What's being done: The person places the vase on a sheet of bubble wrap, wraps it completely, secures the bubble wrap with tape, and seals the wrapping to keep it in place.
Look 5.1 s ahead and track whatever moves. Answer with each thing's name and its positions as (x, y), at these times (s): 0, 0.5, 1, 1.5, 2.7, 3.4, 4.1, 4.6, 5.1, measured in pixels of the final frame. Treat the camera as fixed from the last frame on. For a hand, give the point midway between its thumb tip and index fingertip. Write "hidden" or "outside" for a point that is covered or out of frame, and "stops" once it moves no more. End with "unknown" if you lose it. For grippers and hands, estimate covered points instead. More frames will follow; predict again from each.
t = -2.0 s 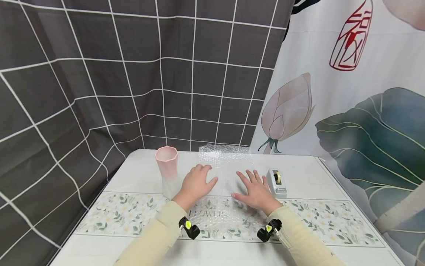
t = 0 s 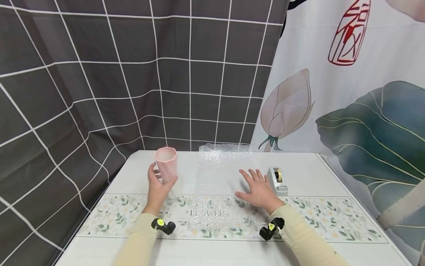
pink and white vase: (169, 172) (169, 172) (169, 171) (171, 169) (211, 163) (229, 178) (229, 187) (229, 189) (229, 191)
left hand: (166, 170) (174, 176) (175, 178) (176, 177) (205, 173) (217, 185) (222, 189) (224, 190) (225, 193)
right hand: (241, 182) (243, 183) (243, 185) (242, 185) (248, 177) (245, 170) (237, 183) (239, 188) (238, 191)

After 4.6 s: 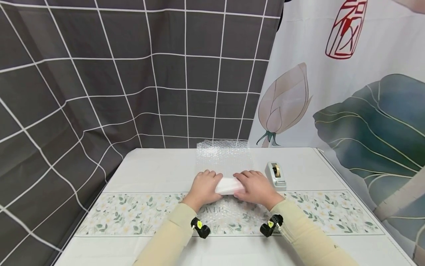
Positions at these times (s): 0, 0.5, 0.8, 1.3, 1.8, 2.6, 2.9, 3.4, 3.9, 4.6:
pink and white vase: (228, 185) (228, 187) (228, 188) (227, 189) (227, 190) (227, 194) stops
left hand: (223, 187) (224, 189) (224, 190) (223, 190) (225, 191) (228, 201) (228, 204) (227, 209) (227, 207) (227, 201)
right hand: (238, 185) (237, 187) (237, 188) (237, 189) (235, 189) (236, 200) (236, 203) (237, 208) (237, 204) (236, 198)

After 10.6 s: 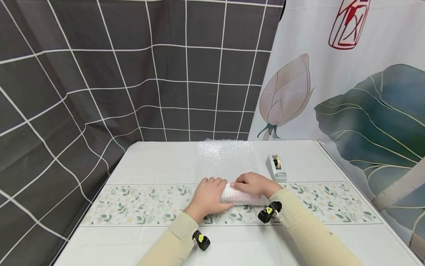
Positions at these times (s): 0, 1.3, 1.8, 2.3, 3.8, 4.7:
left hand: (231, 194) (225, 196) (224, 194) (224, 197) (224, 193) (222, 197)
right hand: (236, 186) (241, 191) (241, 191) (242, 192) (243, 196) (238, 194)

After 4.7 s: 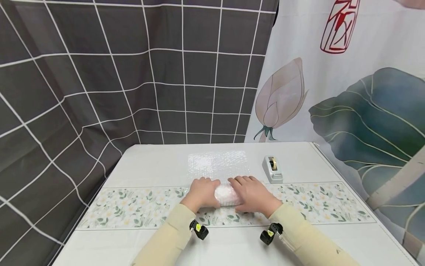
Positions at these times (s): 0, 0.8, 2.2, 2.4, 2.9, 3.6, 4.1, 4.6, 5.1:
right hand: (235, 195) (238, 196) (238, 202) (238, 203) (237, 194) (242, 195) (242, 195) (241, 196) (241, 201)

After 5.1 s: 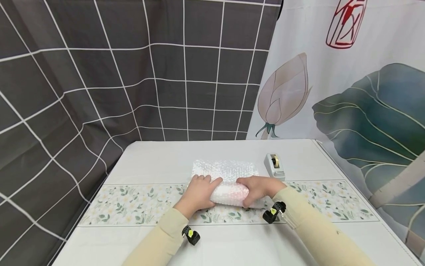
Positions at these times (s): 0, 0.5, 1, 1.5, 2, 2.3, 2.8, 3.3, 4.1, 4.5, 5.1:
clear bubble wrap sheet: (226, 185) (225, 186) (223, 187) (223, 189) (224, 189) (224, 191) (225, 193) stops
right hand: (243, 199) (242, 189) (236, 191) (236, 191) (237, 194) (238, 198) (236, 194) (232, 195) (235, 194) stops

